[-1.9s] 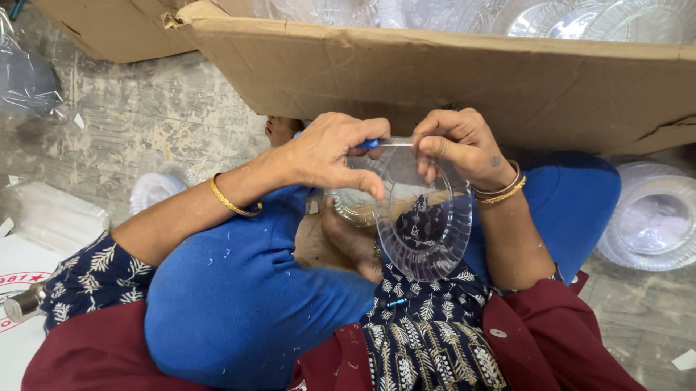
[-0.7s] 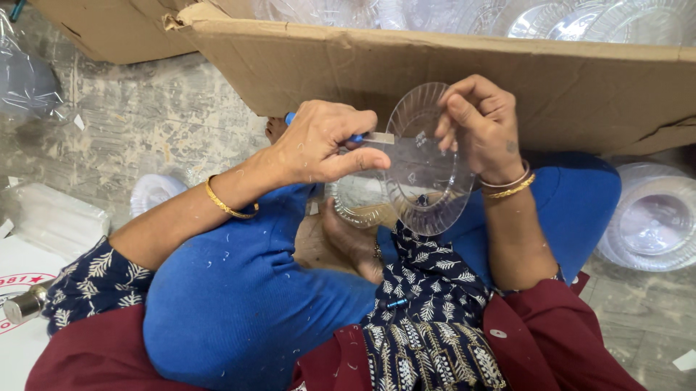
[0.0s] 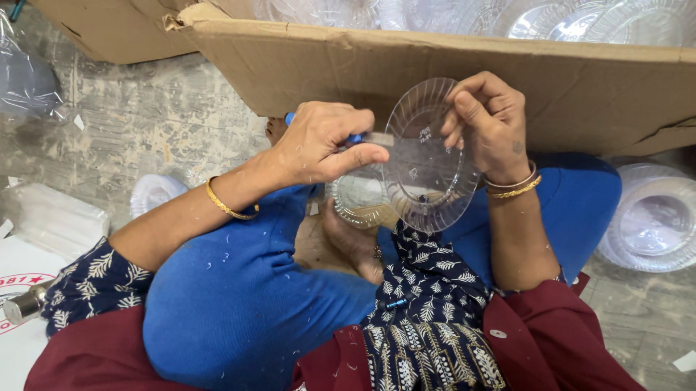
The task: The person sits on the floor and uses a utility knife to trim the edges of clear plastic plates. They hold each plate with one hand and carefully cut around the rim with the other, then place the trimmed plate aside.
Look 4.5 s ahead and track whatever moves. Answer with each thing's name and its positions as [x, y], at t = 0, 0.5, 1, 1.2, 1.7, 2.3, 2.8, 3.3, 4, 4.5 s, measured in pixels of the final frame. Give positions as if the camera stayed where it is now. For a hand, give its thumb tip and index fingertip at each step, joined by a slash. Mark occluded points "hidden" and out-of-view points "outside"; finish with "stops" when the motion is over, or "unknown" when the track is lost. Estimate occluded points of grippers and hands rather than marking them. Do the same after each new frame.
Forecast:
clear plastic plate: [431, 155] [429, 157] [422, 131] [413, 126] [400, 158] [391, 170] [406, 145] [420, 171] [415, 215] [412, 215]
blue-handled utility knife: [355, 138] [358, 122] [351, 121] [343, 109] [355, 126] [351, 130] [342, 124] [340, 113] [364, 141] [366, 146]
left hand: [382, 166]/[350, 141] [386, 178]/[355, 130] [377, 139]/[378, 84] [354, 112]/[375, 72] [363, 127]/[393, 95] [360, 132]/[384, 105] [365, 128]/[375, 92] [372, 127]/[365, 93] [389, 145]/[380, 146] [391, 151]/[376, 151]
right hand: [461, 93]/[454, 98] [458, 95]/[452, 100] [471, 81]/[463, 85] [455, 97]/[458, 76] [430, 119]/[421, 92] [425, 124]/[415, 104] [456, 96]/[457, 82] [449, 109]/[456, 100] [415, 161]/[415, 123] [413, 159]/[409, 141]

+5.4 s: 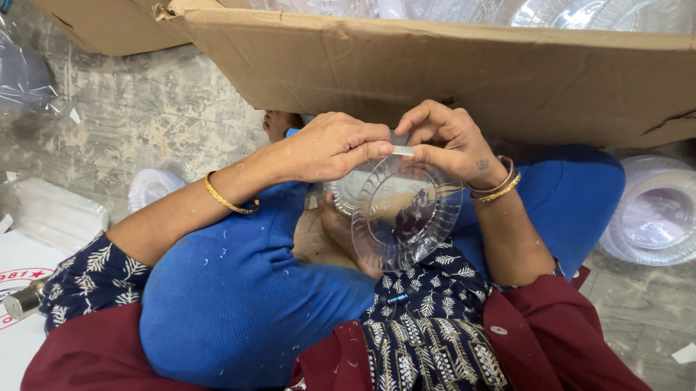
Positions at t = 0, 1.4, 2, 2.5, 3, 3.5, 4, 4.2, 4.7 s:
clear plastic plate: [408, 204] [417, 200] [417, 212] [414, 215] [414, 217] [412, 213] [410, 220] [408, 222] [417, 216]
blue-handled utility knife: [364, 144] [366, 144] [374, 145] [373, 156] [371, 155] [369, 152] [368, 155] [368, 158] [373, 142]
left hand: [386, 151]/[379, 152] [389, 175]/[375, 148] [390, 193]/[386, 148] [385, 205]/[371, 166] [386, 203]/[375, 164] [387, 191]/[372, 158] [384, 199]/[369, 164] [384, 200]/[361, 166] [384, 203]/[379, 141]
right hand: [407, 151]/[403, 132] [425, 137]/[417, 119] [416, 158]/[417, 128] [412, 163]/[414, 150] [412, 164]/[413, 153] [408, 159]/[411, 148] [405, 164]/[407, 153] [405, 166]/[406, 156] [416, 157]/[426, 145]

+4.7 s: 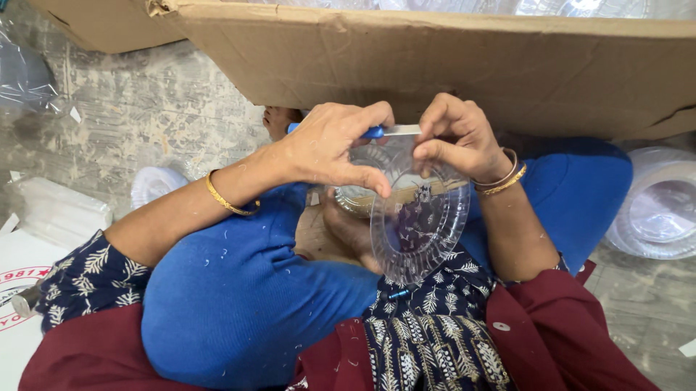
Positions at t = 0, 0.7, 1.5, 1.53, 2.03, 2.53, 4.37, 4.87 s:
clear plastic plate: [420, 209] [416, 209] [421, 197] [421, 197] [454, 149] [573, 223] [391, 165] [401, 136]
blue-handled utility knife: [373, 133] [375, 144] [375, 140] [376, 142] [364, 137] [337, 135] hidden hidden
left hand: [386, 196]/[380, 132] [391, 196]/[370, 150] [391, 193]/[368, 150] [392, 193]/[368, 150] [389, 160]/[365, 141] [355, 150]/[338, 138] unknown
right hand: [418, 148]/[428, 135] [419, 148]/[433, 132] [428, 136]/[443, 126] [428, 135]/[443, 126] [504, 83]/[513, 60] [669, 237]/[689, 247] [384, 174]/[380, 120] [410, 113]/[411, 87]

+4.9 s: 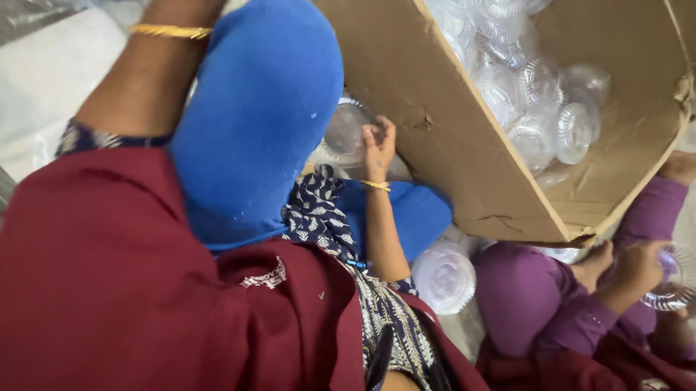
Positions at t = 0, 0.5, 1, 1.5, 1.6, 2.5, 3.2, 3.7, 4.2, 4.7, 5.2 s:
clear plastic plate: [345, 130] [430, 180] [482, 261] [469, 278] [485, 277] [502, 279] [418, 306] [392, 317] [386, 323] [386, 333] [386, 338]
blue-handled utility knife: hidden hidden [469, 192] [468, 213] [464, 210] [429, 226] [460, 199] [435, 243] [439, 234] [390, 258] [378, 261]
right hand: [364, 120]/[378, 106] [459, 195]/[501, 174] [505, 292]/[564, 291] [518, 296]/[541, 277] [526, 302]/[551, 288] [533, 306]/[553, 305] [471, 280]/[459, 270] [440, 291]/[428, 287] [435, 298]/[422, 295] [433, 306]/[420, 302] [435, 313]/[423, 309]

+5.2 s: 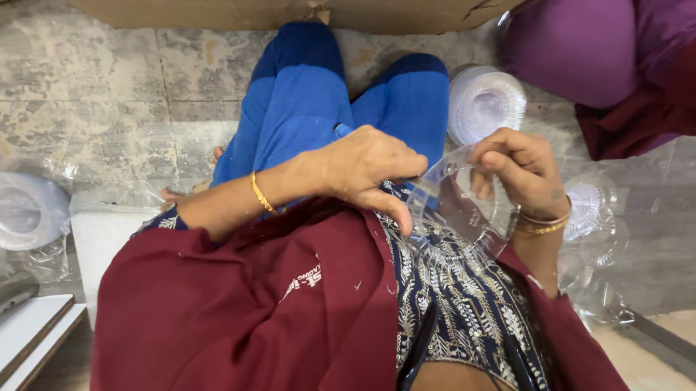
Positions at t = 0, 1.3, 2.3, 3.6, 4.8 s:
clear plastic plate: [462, 206] [473, 208] [467, 213] [474, 207] [487, 212]
blue-handled utility knife: [400, 174] [432, 154] [413, 173] [419, 166] [420, 183]
left hand: [400, 237]/[404, 173] [419, 236]/[439, 156] [412, 250]/[418, 174] [421, 243]/[421, 169] [437, 246]/[417, 191]
right hand: [485, 155]/[475, 159] [499, 154]/[490, 158] [494, 162]/[484, 163] [502, 154]/[491, 157] [523, 153]/[511, 154]

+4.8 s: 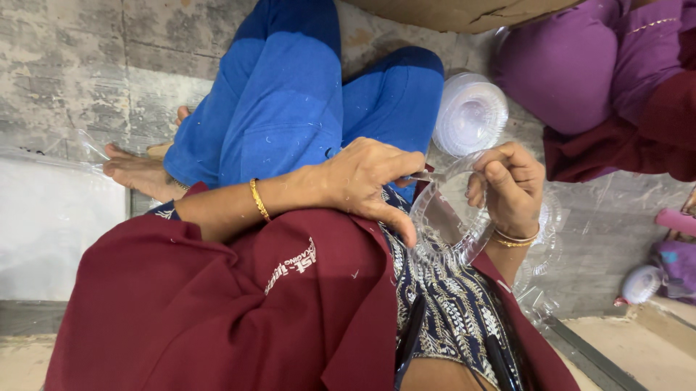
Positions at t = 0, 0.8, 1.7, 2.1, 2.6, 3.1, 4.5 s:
clear plastic plate: [456, 213] [456, 206] [461, 203] [457, 204] [466, 204] [468, 205] [470, 191]
blue-handled utility knife: [401, 177] [408, 167] [404, 181] [412, 159] [408, 192] [418, 166] [418, 166]
left hand: [408, 240]/[397, 184] [415, 232]/[406, 171] [423, 220]/[407, 180] [423, 226]/[415, 165] [427, 232]/[401, 195] [432, 230]/[417, 171] [432, 221]/[412, 170]
right hand: [497, 162]/[486, 162] [491, 161]/[478, 162] [492, 157]/[481, 160] [489, 155]/[477, 158] [504, 159]/[492, 163] [505, 155]/[494, 157] [512, 148]/[501, 150]

